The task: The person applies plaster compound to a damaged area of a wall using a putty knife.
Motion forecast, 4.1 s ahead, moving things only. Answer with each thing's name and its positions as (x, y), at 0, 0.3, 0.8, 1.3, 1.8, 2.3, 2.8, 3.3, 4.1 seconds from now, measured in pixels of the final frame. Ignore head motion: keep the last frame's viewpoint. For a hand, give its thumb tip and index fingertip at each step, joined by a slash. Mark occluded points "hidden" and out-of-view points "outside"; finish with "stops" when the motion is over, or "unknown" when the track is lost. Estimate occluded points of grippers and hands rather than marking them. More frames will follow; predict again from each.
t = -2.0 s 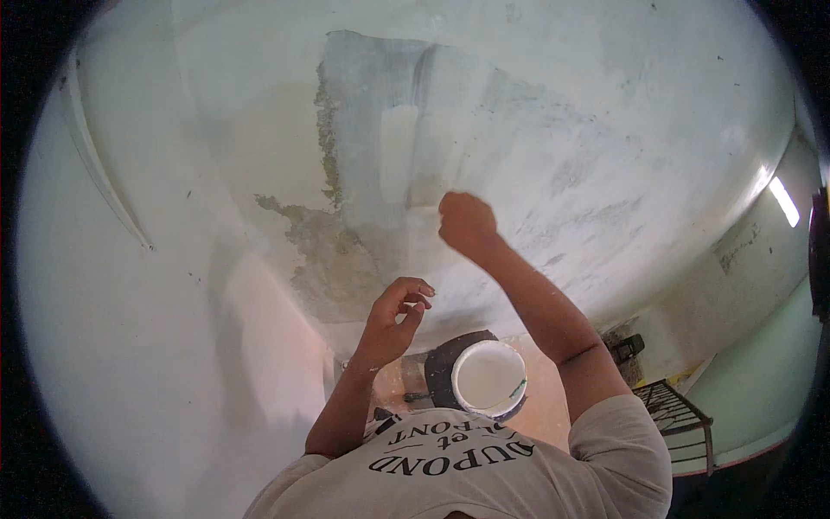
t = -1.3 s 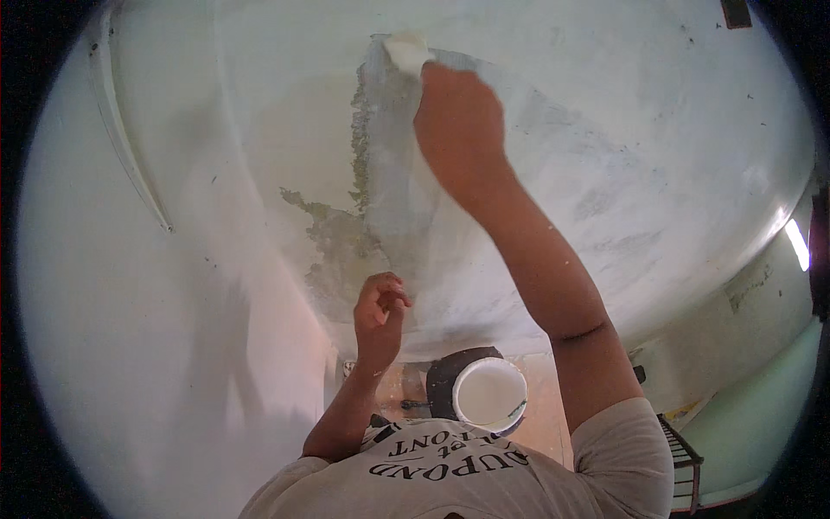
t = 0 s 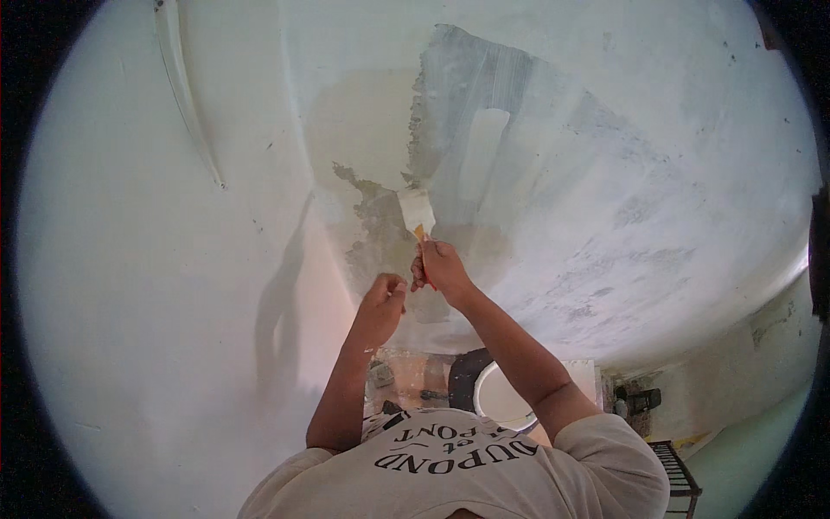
paint brush with yellow and red handle: (419, 224) (441, 244) (425, 281) (413, 157) (406, 218) (410, 189) (399, 70) (395, 244) (411, 180)
left hand: (397, 284)/(401, 280) (424, 287)/(446, 297) (432, 313)/(430, 313) (410, 176)/(417, 193) (405, 232)/(409, 247) (408, 192)/(413, 211) (395, 95)/(404, 116) (393, 255)/(398, 267) (402, 198)/(409, 215)
right hand: (422, 238)/(413, 260) (440, 264)/(422, 282) (464, 323)/(440, 336) (458, 284)/(429, 304) (434, 292)/(411, 316) (442, 268)/(423, 292) (452, 279)/(430, 302) (447, 303)/(430, 325) (442, 313)/(428, 334)

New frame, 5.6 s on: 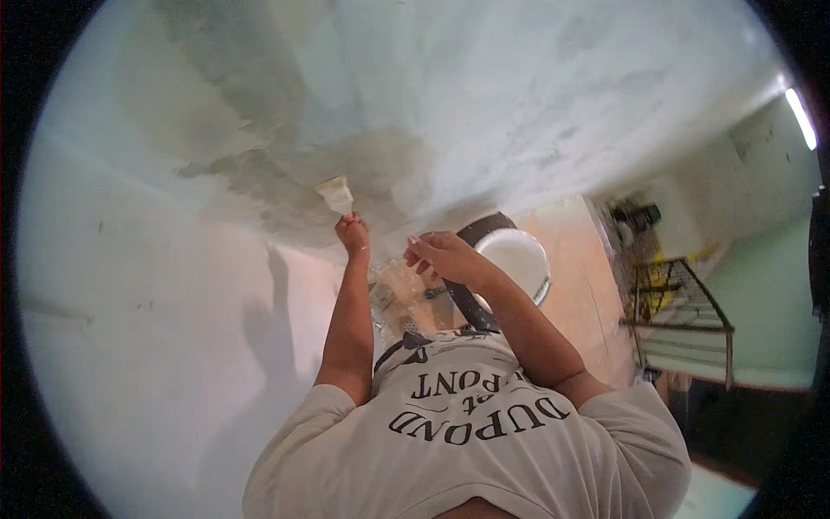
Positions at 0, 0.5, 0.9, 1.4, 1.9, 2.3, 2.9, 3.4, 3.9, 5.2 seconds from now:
paint brush with yellow and red handle: (341, 204) (371, 242) (345, 198) (345, 207) (368, 202) (373, 183) (393, 232) (396, 178) (561, 267) (577, 284)
left hand: (356, 217)/(354, 219) (370, 247)/(376, 253) (349, 211)/(354, 216) (355, 220)/(361, 226) (373, 206)/(376, 209) (380, 199)/(390, 209) (396, 239)/(399, 242) (409, 201)/(416, 208) (555, 289)/(556, 294) (511, 320)/(512, 318)
right hand: (410, 239)/(410, 261) (410, 240)/(408, 261) (413, 252)/(415, 273) (442, 258)/(442, 280) (455, 259)/(454, 277) (449, 260)/(447, 280) (473, 268)/(466, 286) (495, 293)/(485, 305) (555, 309)/(542, 306) (578, 303)/(571, 310)

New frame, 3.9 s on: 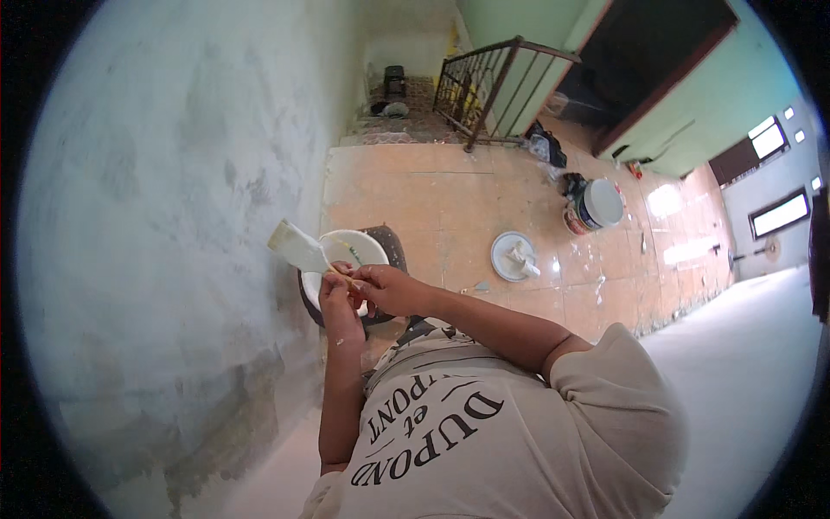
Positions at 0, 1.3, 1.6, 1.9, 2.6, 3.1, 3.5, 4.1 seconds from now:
paint brush with yellow and red handle: (315, 259) (375, 215) (353, 259) (358, 268) (371, 282) (355, 281) (364, 290) (369, 267)
left hand: (337, 272)/(344, 271) (389, 293)/(392, 288) (372, 313)/(372, 311) (364, 321)/(365, 317) (356, 340)/(358, 336) (358, 339)/(360, 335) (361, 345)/(361, 342) (375, 327)/(373, 323)
right hand: (353, 283)/(350, 291) (394, 222)/(401, 230) (359, 254)/(365, 254) (363, 261)/(364, 260) (372, 276)/(373, 276) (362, 276)/(368, 274) (377, 300)/(388, 301) (391, 264)/(391, 260)

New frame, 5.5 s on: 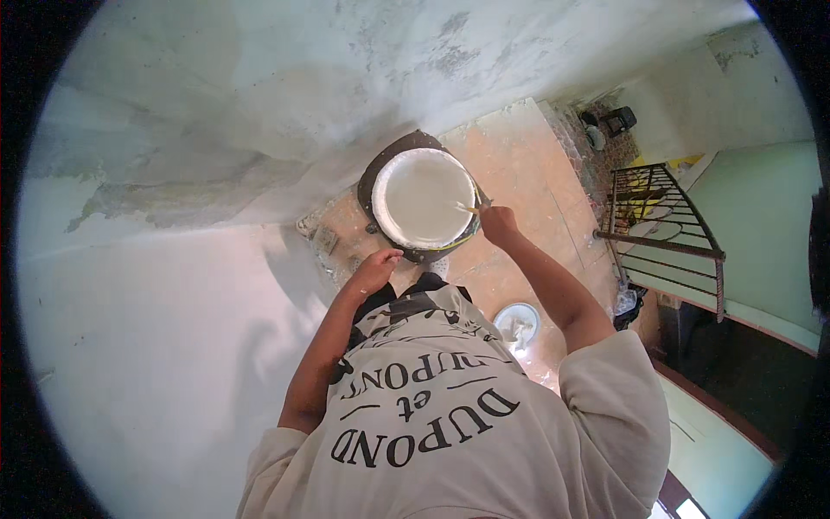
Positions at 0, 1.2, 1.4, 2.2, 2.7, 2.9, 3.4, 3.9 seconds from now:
paint brush with yellow and red handle: (469, 209) (439, 197) (421, 190) (368, 201) (277, 177) (229, 153) (258, 176) (257, 210)
left hand: (395, 261)/(400, 256) (422, 230)/(425, 227) (436, 218)/(440, 216) (389, 216)/(392, 216) (282, 199)/(299, 197) (237, 169)/(259, 171) (264, 190)/(282, 196) (257, 238)/(287, 222)
right hand: (486, 220)/(486, 215) (452, 221)/(446, 227) (439, 218)/(432, 223) (387, 241)/(379, 224) (355, 207)/(356, 217) (344, 208)/(345, 220) (330, 212)/(331, 222) (275, 224)/(275, 230)

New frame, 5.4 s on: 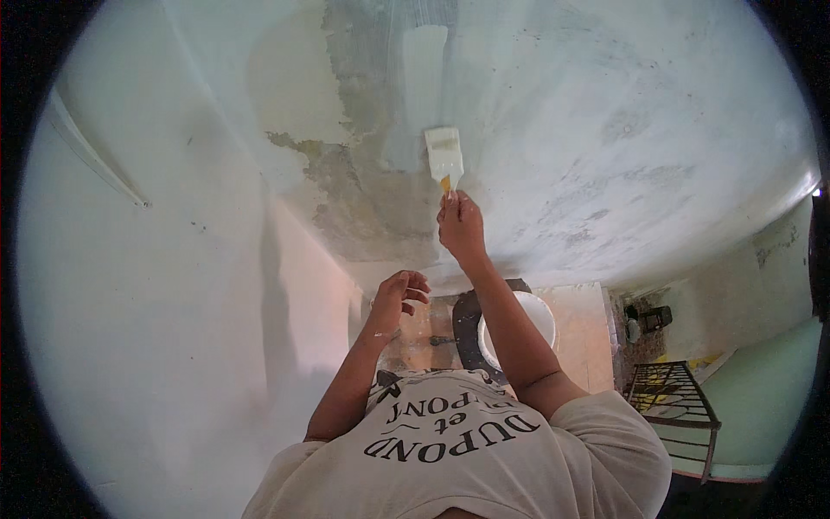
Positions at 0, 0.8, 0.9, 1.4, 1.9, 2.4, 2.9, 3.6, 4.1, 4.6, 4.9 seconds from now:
paint brush with yellow and red handle: (446, 174) (438, 218) (437, 220) (425, 250) (430, 248) (444, 173) (433, 246) (410, 215) (386, 93) (405, 227) (397, 103)
left hand: (407, 270)/(422, 281) (389, 293)/(405, 305) (391, 297)/(405, 309) (392, 311)/(406, 323) (406, 297)/(421, 310) (405, 288)/(420, 299) (406, 284)/(422, 292) (378, 274)/(391, 275) (380, 273)/(391, 271) (375, 272)/(387, 271) (387, 269)/(399, 271)
right hand: (447, 198)/(442, 212) (445, 233)/(439, 247) (440, 235)/(435, 248) (432, 257)/(431, 273) (436, 252)/(436, 262) (448, 193)/(442, 215) (431, 249)/(429, 264) (405, 232)/(409, 237) (395, 116)/(391, 139) (403, 231)/(404, 244) (404, 126)/(402, 151)

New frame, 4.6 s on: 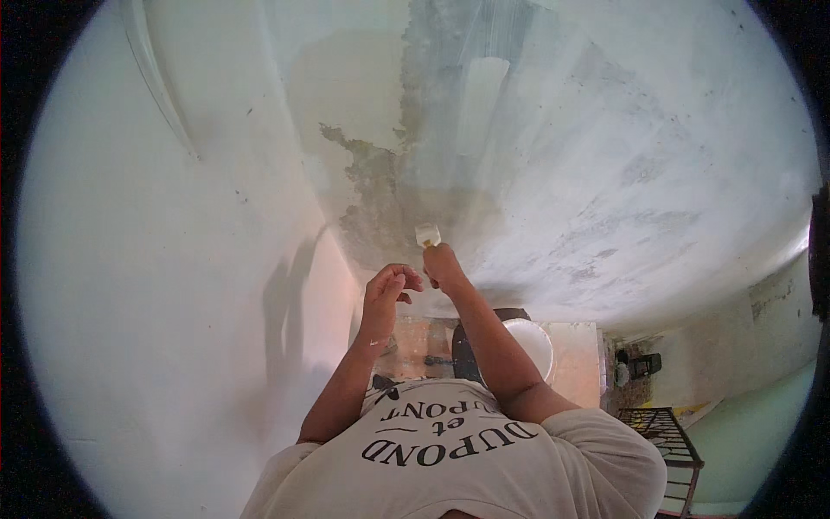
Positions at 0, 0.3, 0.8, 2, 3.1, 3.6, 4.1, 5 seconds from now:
paint brush with yellow and red handle: (429, 240) (451, 121) (429, 232) (418, 234) (392, 225) (392, 149) (392, 215) (384, 152)
left hand: (404, 274)/(414, 275) (415, 273)/(425, 277) (413, 273)/(423, 274) (407, 270)/(411, 268) (417, 252)/(413, 244) (396, 169)/(402, 176) (393, 231)/(397, 239) (383, 167)/(391, 184)
right hand: (427, 243)/(426, 256) (453, 143)/(448, 165) (420, 244)/(421, 250) (423, 255)/(413, 263) (459, 276)/(441, 286) (441, 261)/(429, 270) (422, 280)/(413, 291) (414, 292)/(408, 301)

